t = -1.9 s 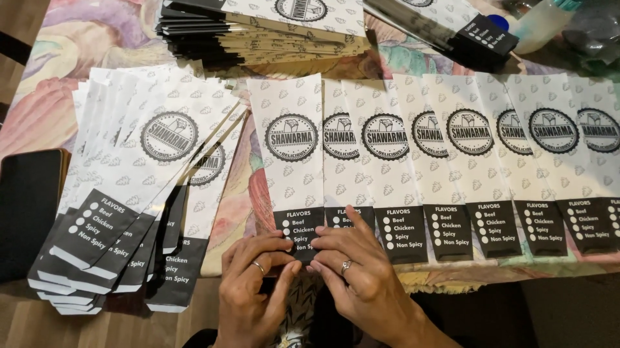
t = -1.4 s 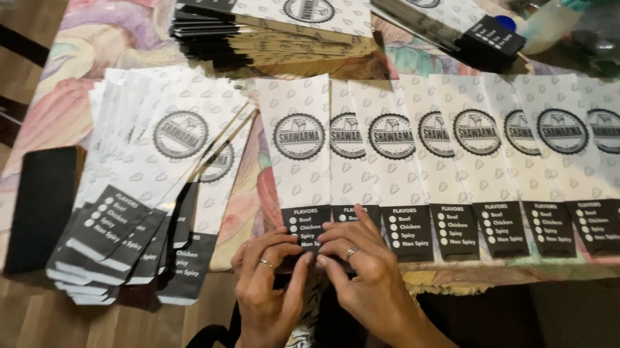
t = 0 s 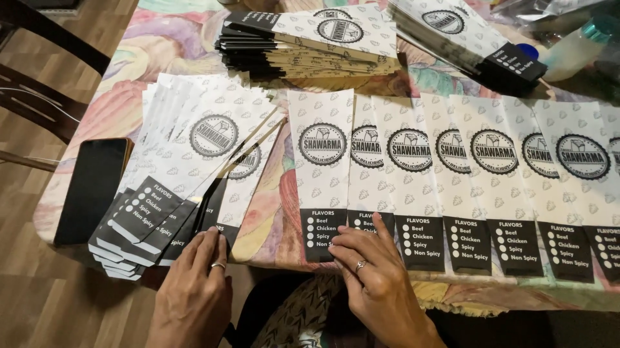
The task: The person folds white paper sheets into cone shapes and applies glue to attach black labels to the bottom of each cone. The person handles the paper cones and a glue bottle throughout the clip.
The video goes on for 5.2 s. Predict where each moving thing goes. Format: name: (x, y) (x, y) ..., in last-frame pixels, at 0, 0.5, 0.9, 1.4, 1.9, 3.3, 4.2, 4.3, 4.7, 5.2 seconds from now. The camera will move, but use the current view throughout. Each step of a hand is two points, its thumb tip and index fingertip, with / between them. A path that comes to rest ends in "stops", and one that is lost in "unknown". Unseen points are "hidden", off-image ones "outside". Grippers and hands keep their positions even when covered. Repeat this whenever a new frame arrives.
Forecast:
white and black shawarma paper wrapper: (237, 189) (251, 181) (277, 177) (272, 176) (266, 178) (281, 176) (276, 165) stops
left hand: (212, 269)/(220, 239) (259, 236)/(252, 234) (289, 248)/(276, 257) (309, 269)/(279, 234) (265, 272)/(264, 251) (257, 254)/(261, 249) (329, 271)/(335, 242) (332, 273)/(337, 240) (338, 265)/(338, 233) outside
right hand: (334, 262)/(329, 249) (334, 264)/(329, 249) (349, 262)/(323, 246) (354, 266)/(325, 246) (271, 278)/(271, 261) (285, 254)/(283, 256) (364, 264)/(362, 245) (364, 265)/(365, 246) (575, 262)/(571, 238) outside

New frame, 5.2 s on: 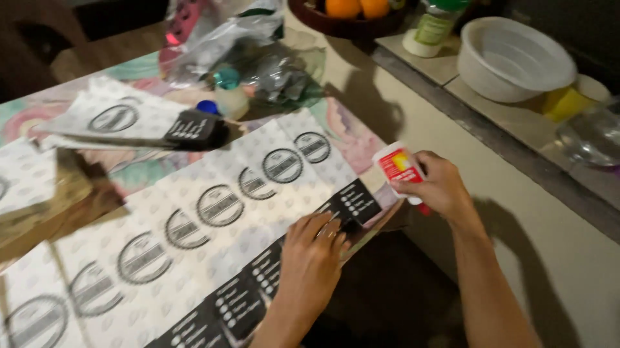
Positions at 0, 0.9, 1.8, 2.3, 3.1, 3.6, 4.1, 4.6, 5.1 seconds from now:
white glue bottle with red label: (402, 172) (419, 187) (416, 194) (436, 190) (411, 194) (425, 192) (387, 214) (413, 204) (397, 208)
left hand: (343, 234)/(340, 222) (357, 217)/(356, 207) (352, 224)/(361, 199) (360, 211)/(357, 205) (342, 222)/(360, 199) (333, 224)/(340, 219) (352, 242)/(343, 213) (333, 241)/(342, 222) (325, 236)/(339, 231)
right hand: (392, 185)/(408, 174) (406, 202)/(418, 180) (402, 208)/(416, 186) (426, 199)/(438, 193) (400, 205)/(415, 184) (418, 202)/(426, 198) (374, 230)/(385, 206) (403, 216)/(412, 206) (385, 221)/(394, 204)

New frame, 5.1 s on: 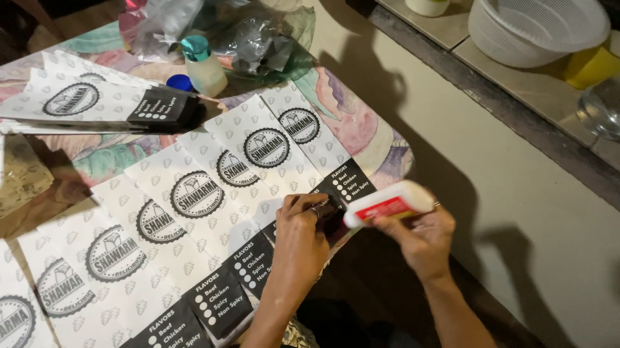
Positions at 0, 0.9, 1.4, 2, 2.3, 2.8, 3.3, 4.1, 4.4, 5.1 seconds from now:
white glue bottle with red label: (387, 206) (350, 232) (378, 222) (360, 229) (384, 222) (321, 254) (339, 243) (343, 246) (329, 250) (333, 246)
left hand: (310, 233)/(325, 228) (302, 265)/(302, 234) (292, 254)/(302, 238) (279, 254)/(303, 238) (266, 255)/(285, 236) (270, 297)/(272, 266) (274, 289)/(268, 268) (263, 285)/(268, 266) (265, 285)/(266, 264) (263, 280)/(267, 263)
right hand: (374, 219)/(385, 201) (336, 251)/(350, 228) (367, 235)/(384, 221) (349, 242)/(361, 216) (381, 234)/(391, 228) (310, 275)/(324, 242) (331, 259)/(344, 232) (336, 262)/(346, 232) (323, 266)/(335, 234) (327, 260)/(341, 230)

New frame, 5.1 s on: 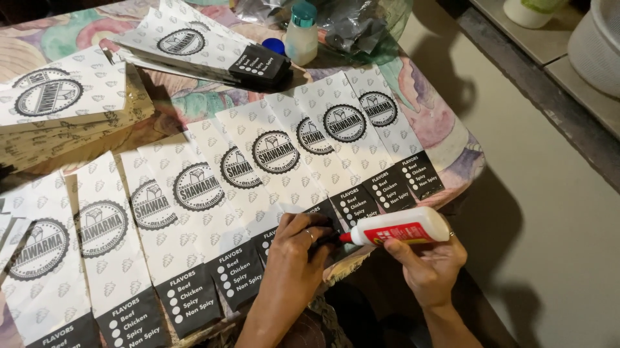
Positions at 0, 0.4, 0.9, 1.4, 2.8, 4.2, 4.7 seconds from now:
white glue bottle with red label: (398, 229) (411, 229) (402, 229) (383, 238) (334, 265) (319, 270) (321, 268)
left hand: (326, 245)/(334, 230) (330, 248)/(335, 228) (327, 256)/(328, 228) (300, 255)/(329, 228) (287, 289)/(292, 256) (255, 302)/(249, 279) (253, 303)/(245, 279)
right hand: (390, 241)/(408, 216) (403, 241)/(420, 220) (391, 240)/(408, 215) (374, 250)/(386, 236) (319, 283)/(331, 253) (307, 290)/(322, 256) (314, 286)/(335, 252)

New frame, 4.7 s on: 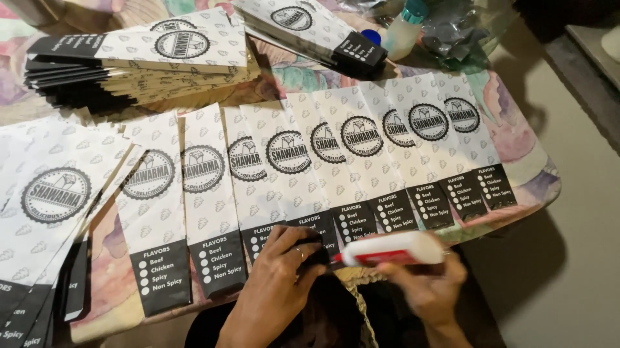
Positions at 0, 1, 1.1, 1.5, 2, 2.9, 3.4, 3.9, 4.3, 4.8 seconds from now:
white glue bottle with red label: (390, 251) (405, 252) (381, 252) (311, 266) (351, 259) (342, 255) (245, 278) (292, 266) (256, 278) (241, 276)
left hand: (326, 268)/(322, 244) (276, 255)/(279, 245) (278, 266)/(279, 256) (273, 289)/(278, 254) (273, 270)/(274, 254) (215, 271)/(218, 264) (216, 303)/(218, 275) (219, 286)/(218, 270) (193, 281)/(213, 273) (152, 302)/(150, 287)
right hand: (382, 266)/(406, 239) (400, 263)/(418, 254) (374, 265)/(392, 249) (299, 286)/(313, 251) (342, 271)/(359, 255) (339, 266)/(358, 256) (240, 299)/(252, 262) (288, 283)/(310, 253) (250, 301)/(266, 263) (240, 297)/(257, 258)

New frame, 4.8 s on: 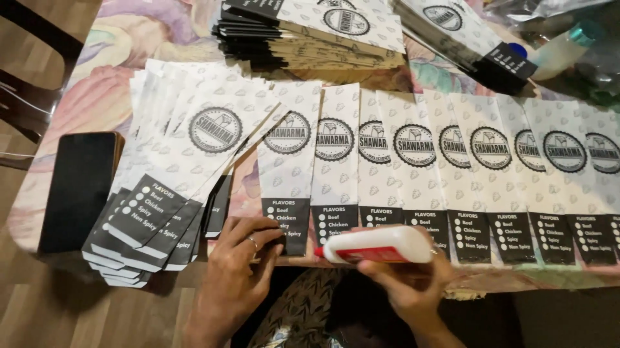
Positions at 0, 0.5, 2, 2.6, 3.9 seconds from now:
white glue bottle with red label: (376, 246) (312, 244) outside outside outside
left hand: (281, 246)/(281, 233) (280, 261)/(280, 233) unknown
right hand: (360, 266)/(380, 235) (301, 265)/(313, 232) outside outside outside

